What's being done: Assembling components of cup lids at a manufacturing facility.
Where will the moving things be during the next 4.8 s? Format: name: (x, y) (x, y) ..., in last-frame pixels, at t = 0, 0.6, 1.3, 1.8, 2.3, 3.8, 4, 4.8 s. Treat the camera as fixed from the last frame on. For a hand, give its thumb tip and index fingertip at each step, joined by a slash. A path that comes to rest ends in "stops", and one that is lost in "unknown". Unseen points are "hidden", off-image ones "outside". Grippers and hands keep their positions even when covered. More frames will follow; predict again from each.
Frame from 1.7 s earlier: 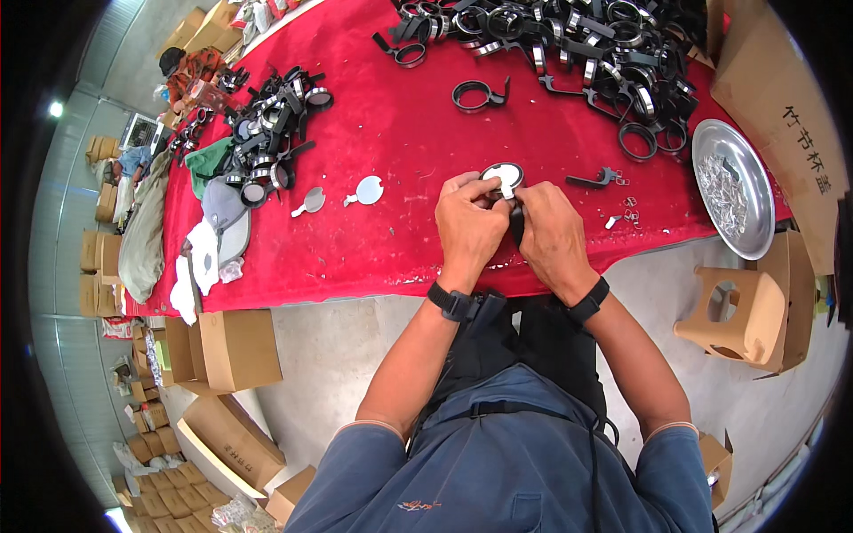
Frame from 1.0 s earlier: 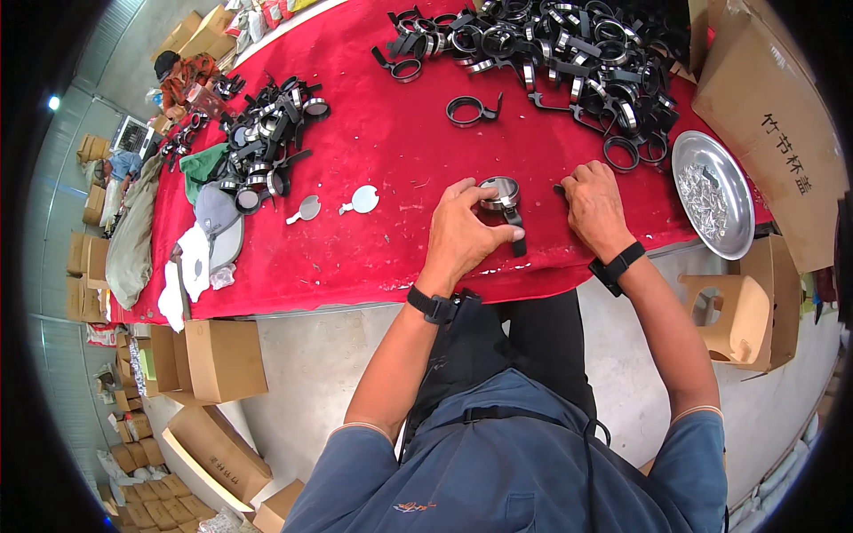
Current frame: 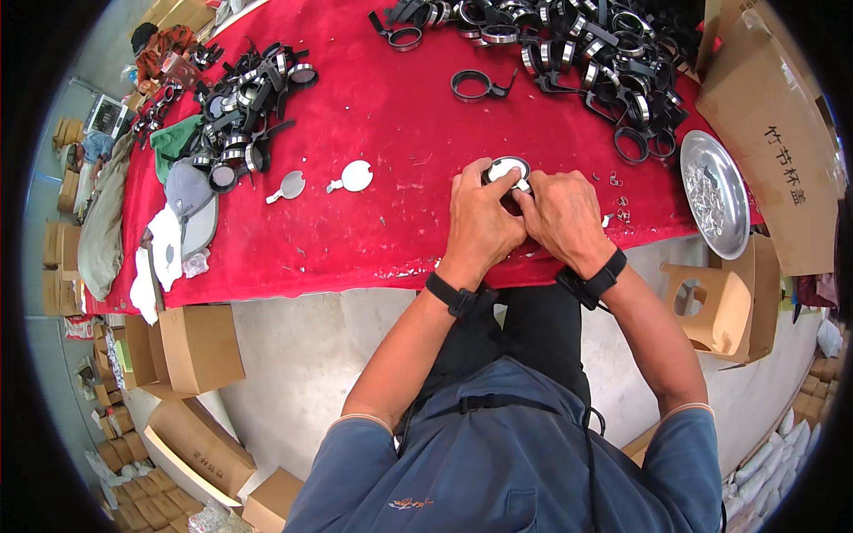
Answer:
black-handled cup lid with metal flap: (508, 177) (468, 167) (308, 65) hidden hidden hidden hidden hidden
black and steel lid ring with handle: (473, 85) (473, 85) (473, 85) (480, 101) (456, 238) (525, 180) stops
round metal flap with tab: (355, 176) (355, 176) (355, 176) (355, 176) (355, 176) (490, 183) stops
left hand: (524, 200)/(518, 169) (473, 208)/(452, 147) (326, 62)/(306, 45) (476, 109)/(473, 98) (431, 226)/(439, 219) (505, 171)/(498, 179) (506, 176)/(504, 170) (470, 177)/(462, 147)
right hand: (525, 195)/(535, 193) (567, 185)/(565, 179) (563, 189)/(564, 182) (572, 187)/(584, 159) (496, 259)/(487, 235) (528, 201)/(504, 209) (541, 212)/(523, 212) (552, 229)/(544, 213)

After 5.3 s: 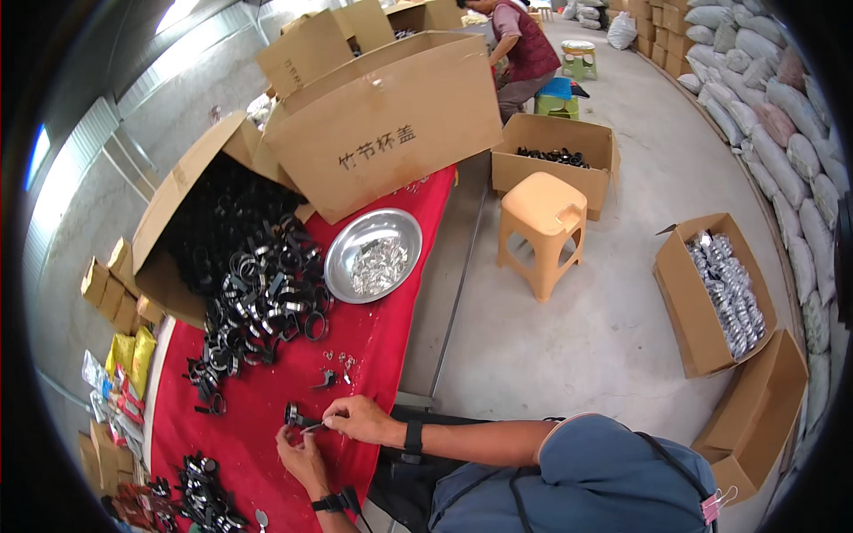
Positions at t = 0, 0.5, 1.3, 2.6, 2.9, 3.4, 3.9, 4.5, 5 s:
round metal flap with tab: (311, 428) (332, 389) (290, 415) (294, 412) (297, 410) (298, 417) (305, 420) (300, 415) (294, 421)
left hand: (311, 432)/(286, 421) (321, 424)/(293, 417) (309, 420)/(286, 416) (313, 415)/(296, 411) (314, 416)/(297, 410) (302, 434)/(280, 429) (303, 430)/(306, 422) (327, 436)/(295, 422) (322, 438)/(293, 425)
right hand: (325, 418)/(324, 419) (349, 386)/(347, 385) (301, 408)/(299, 401) (306, 405)/(303, 402) (304, 403)/(307, 395) (303, 410)/(304, 400) (306, 417)/(304, 407) (303, 410)/(312, 399) (375, 344)/(371, 337)

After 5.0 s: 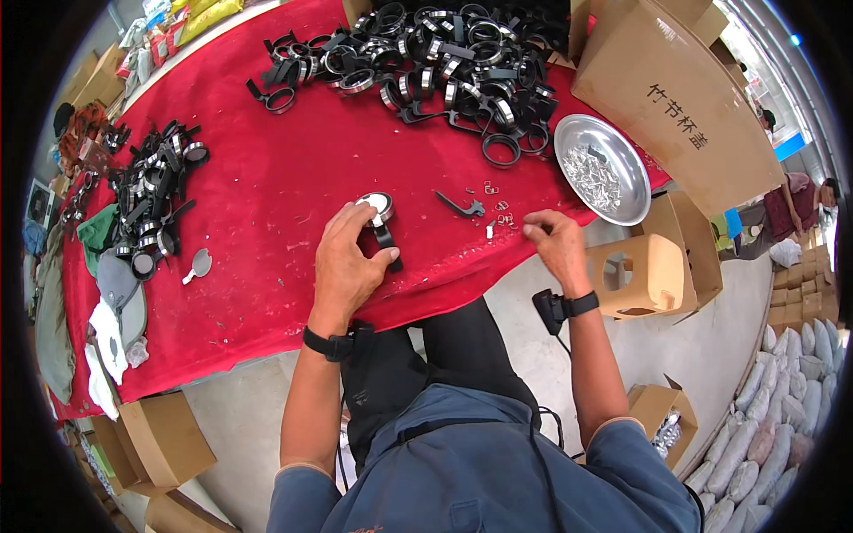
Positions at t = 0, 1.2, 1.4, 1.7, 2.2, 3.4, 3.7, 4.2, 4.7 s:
black and steel lid ring with handle: (377, 215) (371, 219) (370, 217) (372, 216) (379, 217) (387, 214) (390, 213) (390, 211) (407, 208)
round metal flap with tab: (375, 205) (370, 207) (370, 206) (372, 204) (377, 206) (385, 204) (389, 203) (388, 201) (404, 199)
small metal spring: hidden (482, 189) (483, 191) (486, 189) (501, 194) (446, 221) (425, 235) hidden hidden
left hand: (389, 252)/(374, 209) (373, 252)/(362, 211) (374, 253)/(362, 212) (378, 251)/(365, 209) (387, 253)/(369, 210) (401, 248)/(382, 208) (409, 247)/(391, 205) (407, 246)/(389, 206) (419, 245)/(404, 210)
right hand: (526, 228)/(527, 218) (497, 176)/(493, 176) (497, 183)/(496, 180) (500, 181)/(498, 182) (510, 195)/(506, 186) (453, 212)/(450, 212) (432, 235)/(432, 228) (423, 236)/(421, 233) (441, 219)/(439, 220)

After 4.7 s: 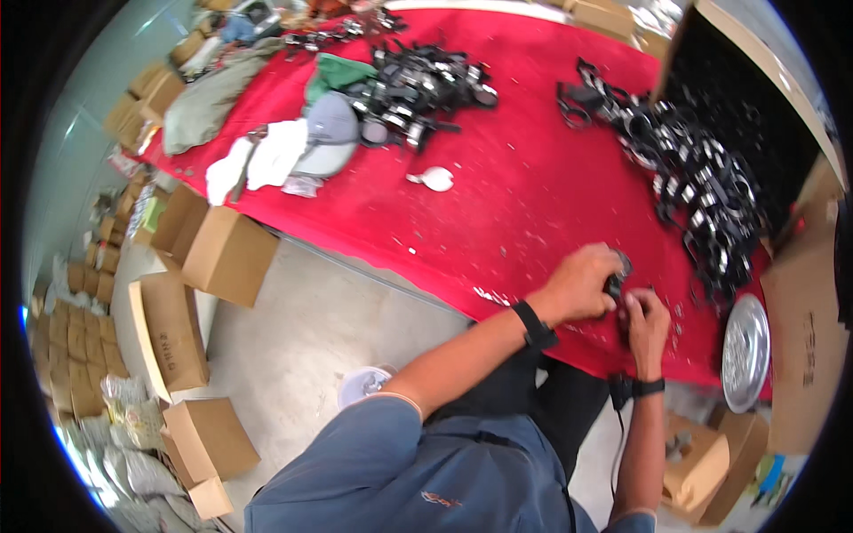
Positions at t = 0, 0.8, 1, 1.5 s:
left hand: (607, 303)/(615, 270) (606, 272)/(611, 262) stops
right hand: (629, 296)/(626, 296) (621, 282)/(622, 274) stops

